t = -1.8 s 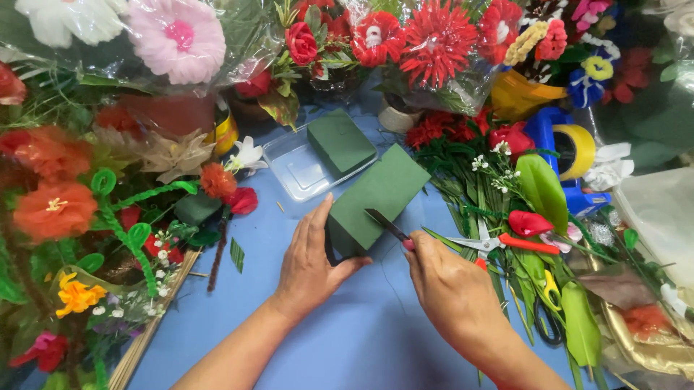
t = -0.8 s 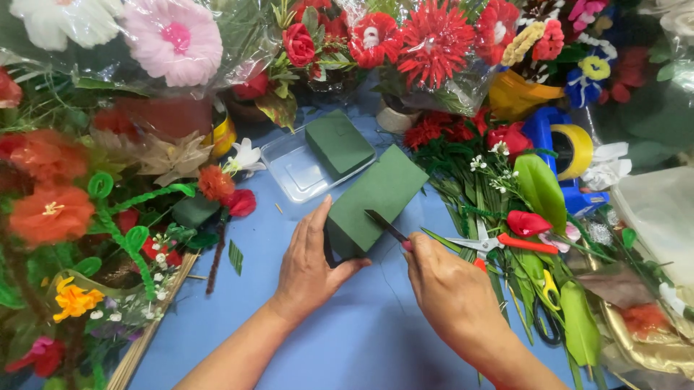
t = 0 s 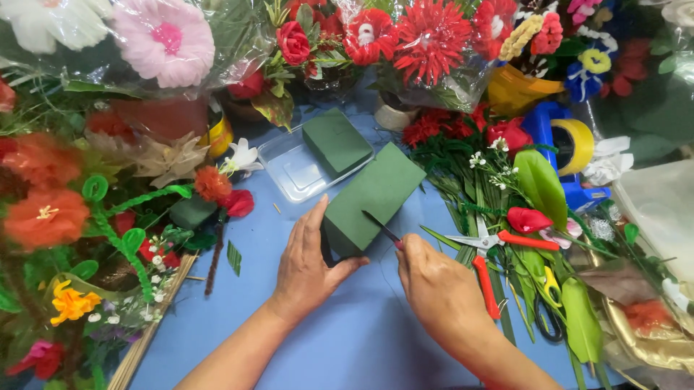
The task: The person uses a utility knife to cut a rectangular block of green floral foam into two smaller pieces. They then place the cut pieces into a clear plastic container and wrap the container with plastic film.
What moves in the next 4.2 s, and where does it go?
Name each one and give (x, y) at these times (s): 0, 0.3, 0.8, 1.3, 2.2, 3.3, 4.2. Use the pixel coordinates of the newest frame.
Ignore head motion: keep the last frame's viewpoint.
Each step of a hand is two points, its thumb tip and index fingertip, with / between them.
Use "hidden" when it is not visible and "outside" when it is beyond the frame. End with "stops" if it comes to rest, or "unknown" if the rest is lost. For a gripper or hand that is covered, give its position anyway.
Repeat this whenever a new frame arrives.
pink-handled knife: (400, 246) (397, 248) (393, 250) (386, 253) (384, 258) (482, 290) (457, 236)
large green floral foam block: (373, 200) (373, 200) (373, 200) (374, 200) (373, 200) (378, 210) (382, 224)
left hand: (368, 261)/(321, 202) (367, 262)/(322, 201) (368, 262)/(322, 201) (368, 262)/(322, 203) (369, 264)/(322, 202) (350, 257)/(316, 196) (352, 247)/(325, 204)
right hand: (400, 255)/(414, 264) (397, 257)/(407, 261) (389, 257)/(400, 262) (386, 261)/(396, 263) (390, 267)/(394, 269) (485, 301)/(476, 302) (455, 227)/(447, 239)

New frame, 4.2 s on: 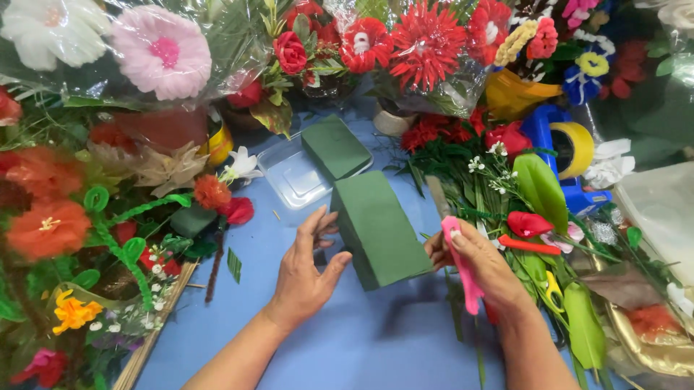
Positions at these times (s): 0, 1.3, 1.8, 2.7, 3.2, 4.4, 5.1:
pink-handled knife: (455, 241) (431, 215) (429, 216) (419, 221) (409, 228) stops
large green floral foam block: (380, 230) (369, 219) (372, 218) (373, 219) (373, 219) (365, 216) (360, 228)
left hand: (350, 253)/(322, 210) (373, 280)/(362, 236) (375, 279)/(363, 235) (375, 278)/(363, 236) (376, 278)/(364, 236) (360, 271)/(340, 227) (333, 250)/(320, 214)
right hand: (454, 232)/(446, 244) (428, 226)/(445, 231) (423, 228)/(443, 229) (415, 233)/(430, 231) (404, 236)/(420, 237) stops

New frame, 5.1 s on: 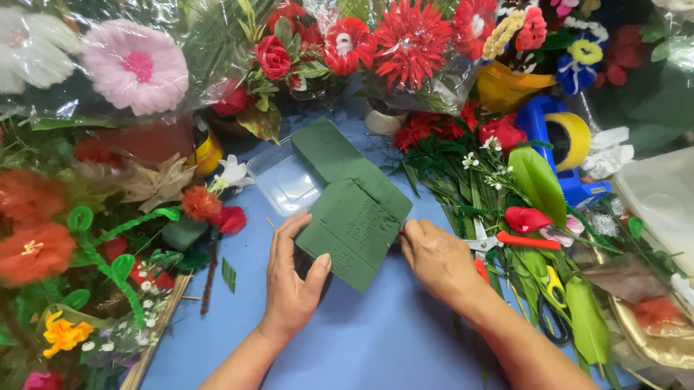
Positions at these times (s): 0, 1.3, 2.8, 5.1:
pink-handled knife: (406, 231) (437, 245) (415, 258) (465, 215)
large green floral foam block: (350, 232) (365, 249) (345, 265) hidden
left hand: (324, 256)/(309, 220) (328, 264)/(326, 226) (292, 265)/(313, 213) (333, 268)/(332, 228)
right hand: (400, 240)/(414, 240) (434, 253)/(453, 261) (410, 271)/(418, 246) unknown

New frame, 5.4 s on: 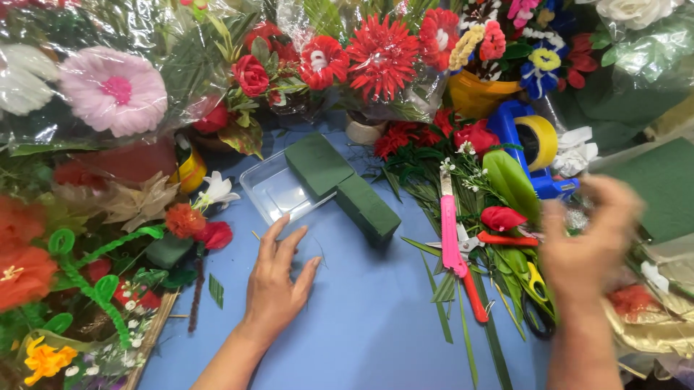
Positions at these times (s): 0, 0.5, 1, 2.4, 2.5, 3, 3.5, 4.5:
narrow green floral foam slice: (368, 210) (366, 214) (311, 192) (306, 228) (305, 227) (316, 226) stops
clear plastic container: (295, 184) (295, 184) (313, 220) (338, 224) stops
small green floral foam block: (318, 165) (318, 165) (346, 178) (367, 199) (367, 199) stops
left hand: (315, 259)/(304, 231) (298, 245)/(292, 216) (319, 263)/(318, 257) (287, 240)/(292, 231) (285, 240)/(293, 231) (296, 249)/(293, 231) (293, 247)/(293, 229) (310, 252)/(303, 222)
right hand: (551, 204)/(578, 186) (382, 237)/(383, 193) (343, 228)/(334, 181) (324, 275)/(297, 194) (323, 274)/(296, 195) (323, 273)/(299, 193) (317, 269)/(299, 199) (305, 271)/(293, 207)

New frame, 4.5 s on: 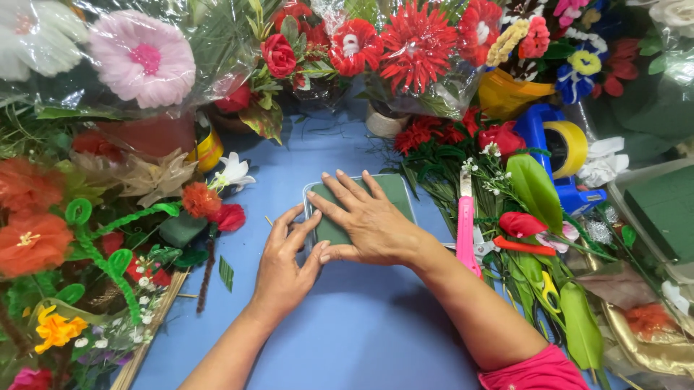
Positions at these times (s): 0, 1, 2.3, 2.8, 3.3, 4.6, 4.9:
narrow green floral foam slice: (331, 217) (346, 221) (348, 221) (346, 222) (336, 228) stops
small green floral foam block: (391, 199) (396, 218) (395, 218) (393, 218) (377, 236) stops
left hand: (325, 244)/(320, 213) (331, 230)/(320, 197) (346, 169)/(338, 181) (349, 172)/(339, 184) (349, 178)/(338, 186) (326, 200)/(321, 179) (326, 195)/(322, 175)
right hand: (320, 263)/(311, 197) (370, 165)/(366, 156) (363, 157)/(366, 175) (371, 151)/(369, 173) (359, 158)/(368, 168) (327, 191)/(329, 184) (327, 186)/(330, 183)

